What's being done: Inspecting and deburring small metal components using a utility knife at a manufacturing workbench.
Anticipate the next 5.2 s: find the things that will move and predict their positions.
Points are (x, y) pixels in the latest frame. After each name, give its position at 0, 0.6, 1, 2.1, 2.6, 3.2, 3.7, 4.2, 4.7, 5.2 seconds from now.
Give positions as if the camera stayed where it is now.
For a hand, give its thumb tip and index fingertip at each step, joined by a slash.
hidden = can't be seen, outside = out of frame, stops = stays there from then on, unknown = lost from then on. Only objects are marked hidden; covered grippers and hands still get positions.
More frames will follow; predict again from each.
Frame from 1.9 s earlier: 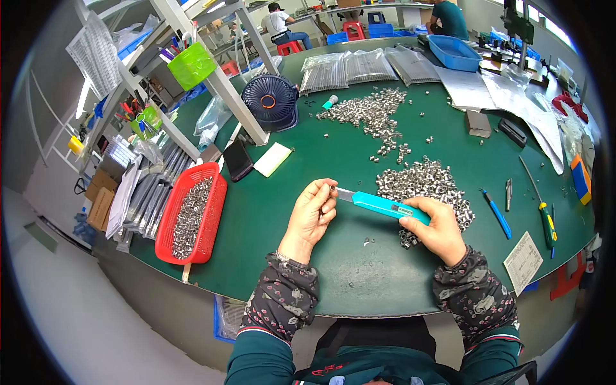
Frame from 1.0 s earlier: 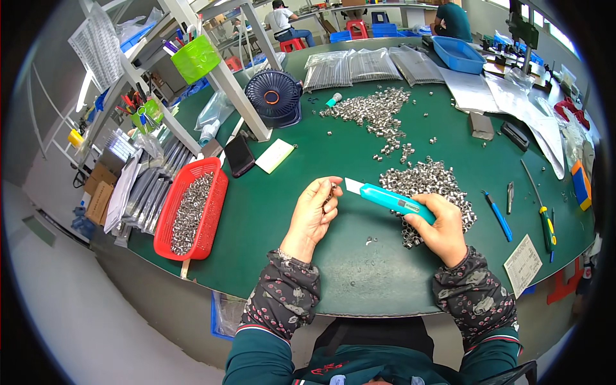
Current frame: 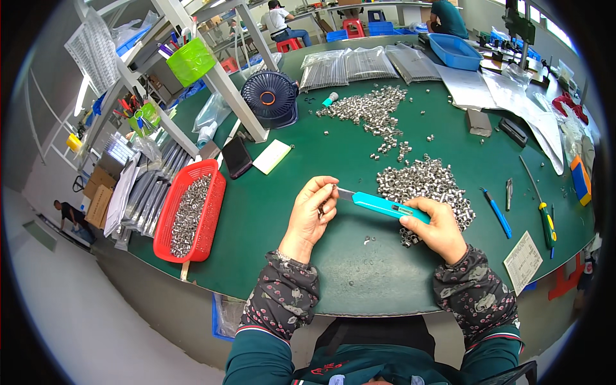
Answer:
teal utility knife: (384, 206) (387, 195) (385, 203) (385, 203) (387, 199) (409, 174) (400, 180) (386, 200) stops
left hand: (328, 185)/(333, 180) (330, 185)/(336, 184) (330, 184)/(335, 182) (330, 185)/(332, 178) (333, 188)/(338, 185) (385, 214)/(384, 205) (357, 196)/(359, 193) (330, 182)/(334, 178) (329, 182)/(338, 186) (324, 178)/(333, 184)
right hand: (402, 222)/(405, 210) (404, 219)/(412, 205) (403, 220)/(408, 209) (402, 219)/(405, 210) (410, 215)/(418, 201) (422, 200)/(431, 186) (416, 204)/(425, 191) (405, 218)/(408, 209) stops

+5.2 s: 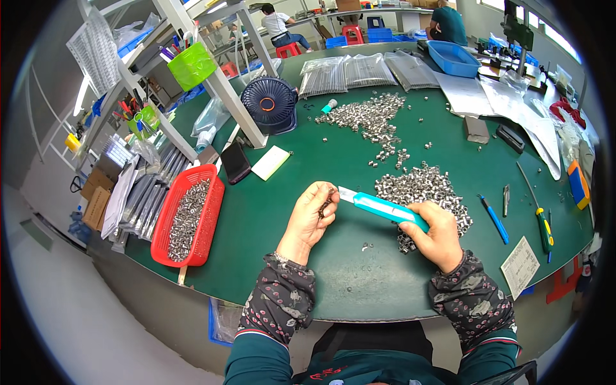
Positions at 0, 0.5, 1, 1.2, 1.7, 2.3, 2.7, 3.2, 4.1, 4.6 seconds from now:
teal utility knife: (384, 209) (382, 212) (382, 214) (382, 214) (380, 216) (388, 200) (391, 215) (385, 208) (391, 198) (386, 206)
small silver metal component: (333, 191) (334, 194) (336, 199) (335, 200) (333, 206) (331, 205) (327, 189) (333, 189) stops
left hand: (323, 185)/(332, 191) (328, 187)/(335, 190) (331, 188)/(336, 197) (331, 187)/(335, 199) (332, 187)/(332, 205) (332, 188)/(329, 212) (321, 182)/(329, 189) (323, 184)/(334, 186) (323, 186)/(334, 191) (326, 186)/(333, 185)
right hand: (404, 226)/(409, 212) (400, 228)/(405, 217) (402, 228)/(408, 214) (402, 228)/(410, 213) (401, 230)/(408, 216) (411, 218)/(421, 203) (407, 228)/(411, 211) (404, 224)/(409, 211) (409, 220)/(418, 208) (404, 224)/(410, 212)

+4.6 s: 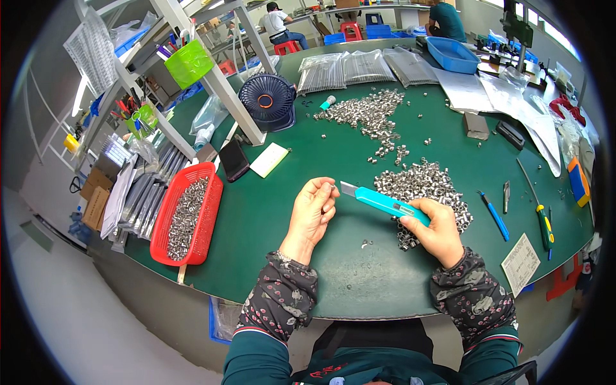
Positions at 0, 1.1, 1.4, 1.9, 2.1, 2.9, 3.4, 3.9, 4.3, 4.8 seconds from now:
teal utility knife: (385, 203) (406, 176) (404, 180) (401, 182) (402, 180) (397, 187) (385, 205) (384, 210) stops
small silver metal component: hidden hidden hidden hidden hidden (351, 195) (336, 184) (336, 192) stops
left hand: (325, 183)/(332, 182) (351, 194)/(354, 201) (386, 222)/(387, 213) (386, 219)/(387, 213) (381, 216)/(381, 208) (348, 197)/(349, 192) (330, 185)/(333, 180) (329, 187)/(335, 187) (330, 184)/(335, 191) (329, 183)/(334, 197)
right hand: (403, 221)/(409, 209) (419, 202)/(427, 191) (416, 204)/(424, 192) (414, 206)/(421, 194) (416, 205)/(423, 193) (413, 211)/(419, 199) (402, 221)/(407, 213) (401, 225)/(404, 218) (403, 223)/(409, 209) (403, 223)/(410, 208)

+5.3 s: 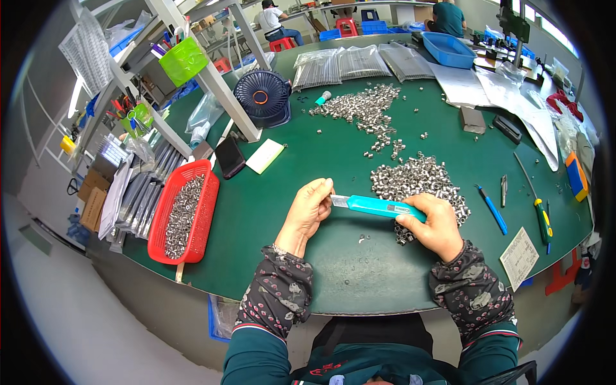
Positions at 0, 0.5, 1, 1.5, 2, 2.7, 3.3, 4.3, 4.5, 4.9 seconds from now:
teal utility knife: (378, 206) (379, 209) (382, 208) (381, 204) (380, 205) (381, 202) (382, 203) (381, 205) (382, 193) (385, 195)
small silver metal component: (331, 195) (330, 204) (332, 208) (329, 185) (331, 187) (332, 188) (319, 178) (333, 186) (331, 187) (330, 182)
left hand: (328, 178)/(328, 196) (334, 186)/(327, 206) (337, 192)/(331, 207) (320, 179)/(326, 179) (324, 183)/(328, 181) (327, 182)/(332, 182) (309, 171)/(321, 176) (327, 180)/(333, 182) (325, 180)/(332, 186) (326, 178)/(333, 177)

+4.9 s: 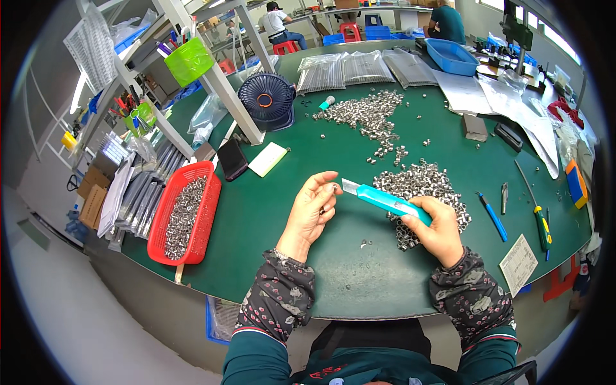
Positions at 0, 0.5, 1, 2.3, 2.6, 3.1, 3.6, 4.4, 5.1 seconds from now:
teal utility knife: (387, 201) (383, 210) (385, 206) (385, 196) (404, 177) (400, 180) (384, 202) (380, 214) (380, 214)
left hand: (329, 183)/(336, 182) (328, 186)/(336, 182) (328, 185)/(332, 178) (329, 184)/(333, 183) (350, 188)/(351, 189) (364, 195)/(361, 189) (331, 193)/(330, 186) (327, 191)/(333, 196) (328, 190)/(331, 201)
right hand: (405, 219)/(411, 206) (400, 225)/(403, 216) (401, 222)/(405, 215) (405, 216)/(411, 209) (417, 203)/(424, 196) (413, 204)/(421, 194) (400, 221)/(406, 213) (398, 227)/(402, 219) (401, 227)/(406, 214)

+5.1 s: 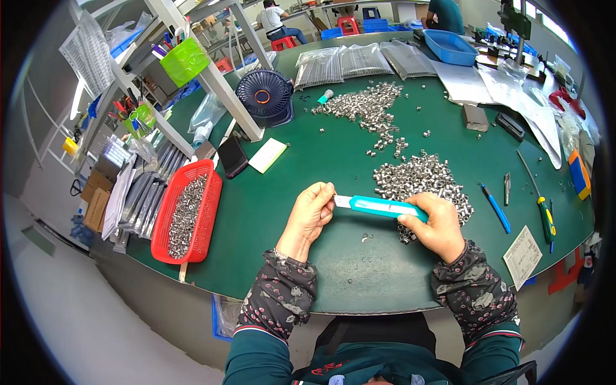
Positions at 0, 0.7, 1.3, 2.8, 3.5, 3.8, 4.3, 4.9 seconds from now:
left hand: (328, 184)/(332, 195) (332, 190)/(331, 203) (326, 186)/(328, 182) (320, 184)/(327, 186) (319, 182)/(321, 189) (323, 183)/(326, 190) (318, 181)/(328, 184) (325, 184)/(329, 181)

